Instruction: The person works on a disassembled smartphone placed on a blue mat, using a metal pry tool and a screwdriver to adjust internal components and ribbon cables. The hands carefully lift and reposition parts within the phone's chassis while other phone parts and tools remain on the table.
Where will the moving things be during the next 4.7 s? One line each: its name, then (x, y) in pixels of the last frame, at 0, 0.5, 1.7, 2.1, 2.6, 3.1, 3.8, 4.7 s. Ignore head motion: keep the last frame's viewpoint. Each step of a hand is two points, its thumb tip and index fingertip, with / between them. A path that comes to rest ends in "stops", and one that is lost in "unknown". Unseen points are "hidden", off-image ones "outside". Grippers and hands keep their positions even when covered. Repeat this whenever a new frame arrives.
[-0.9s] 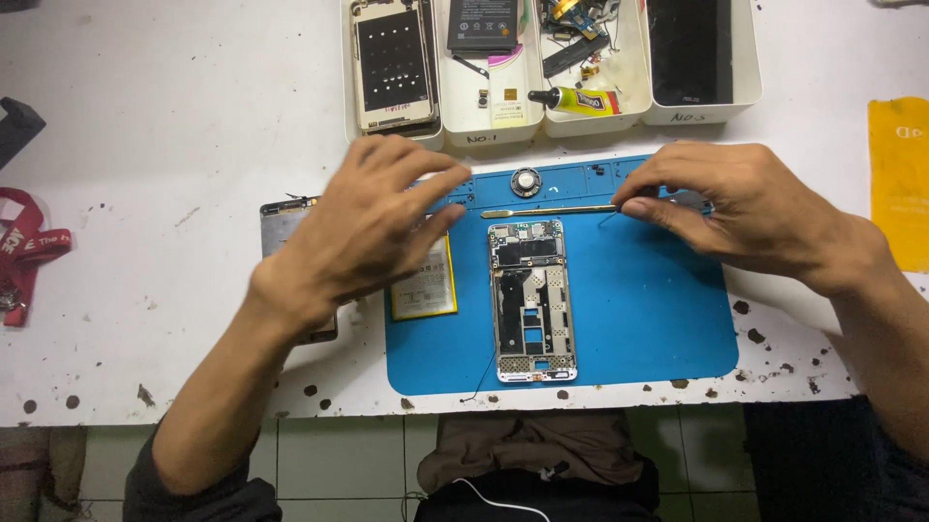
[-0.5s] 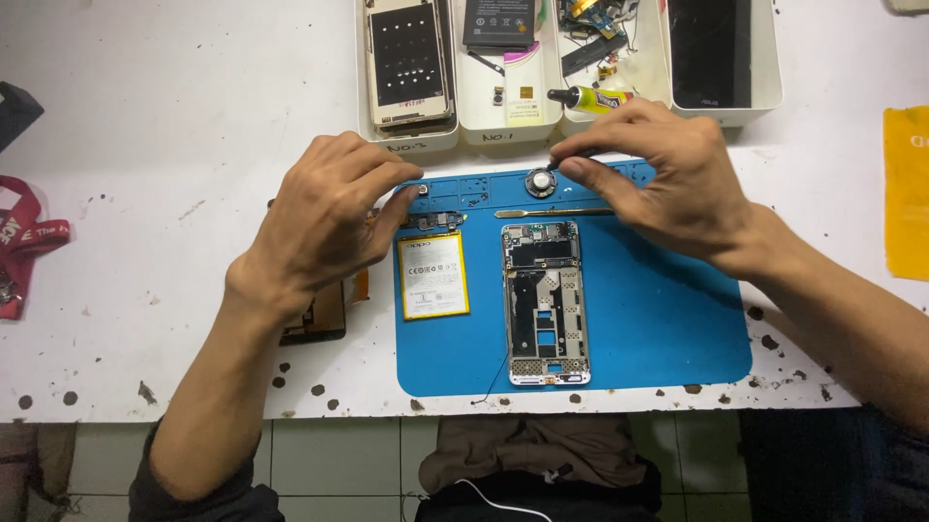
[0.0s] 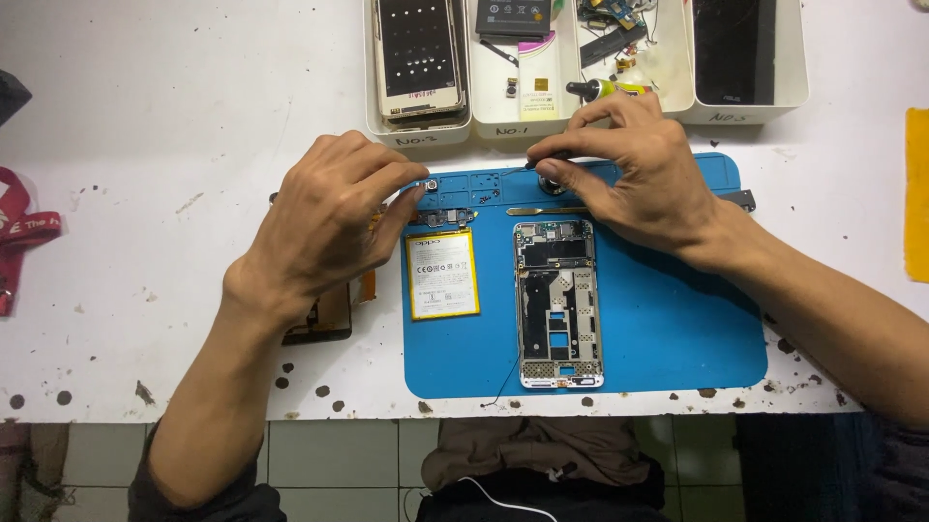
thin black screwdriver: (552, 157) (545, 160) (626, 192) (620, 209) (563, 224) (556, 227) (553, 230) hidden
left hand: (420, 194)/(419, 176) (420, 196)/(418, 175) (535, 305)/(536, 259) (468, 261)/(511, 241) (468, 261)/(521, 246) stops
right hand: (547, 173)/(542, 151) (546, 174)/(540, 153) (630, 182)/(623, 181) (620, 203)/(610, 200) (562, 218)/(558, 217) (554, 222)/(551, 216) (553, 223)/(550, 217) (537, 265)/(530, 250)

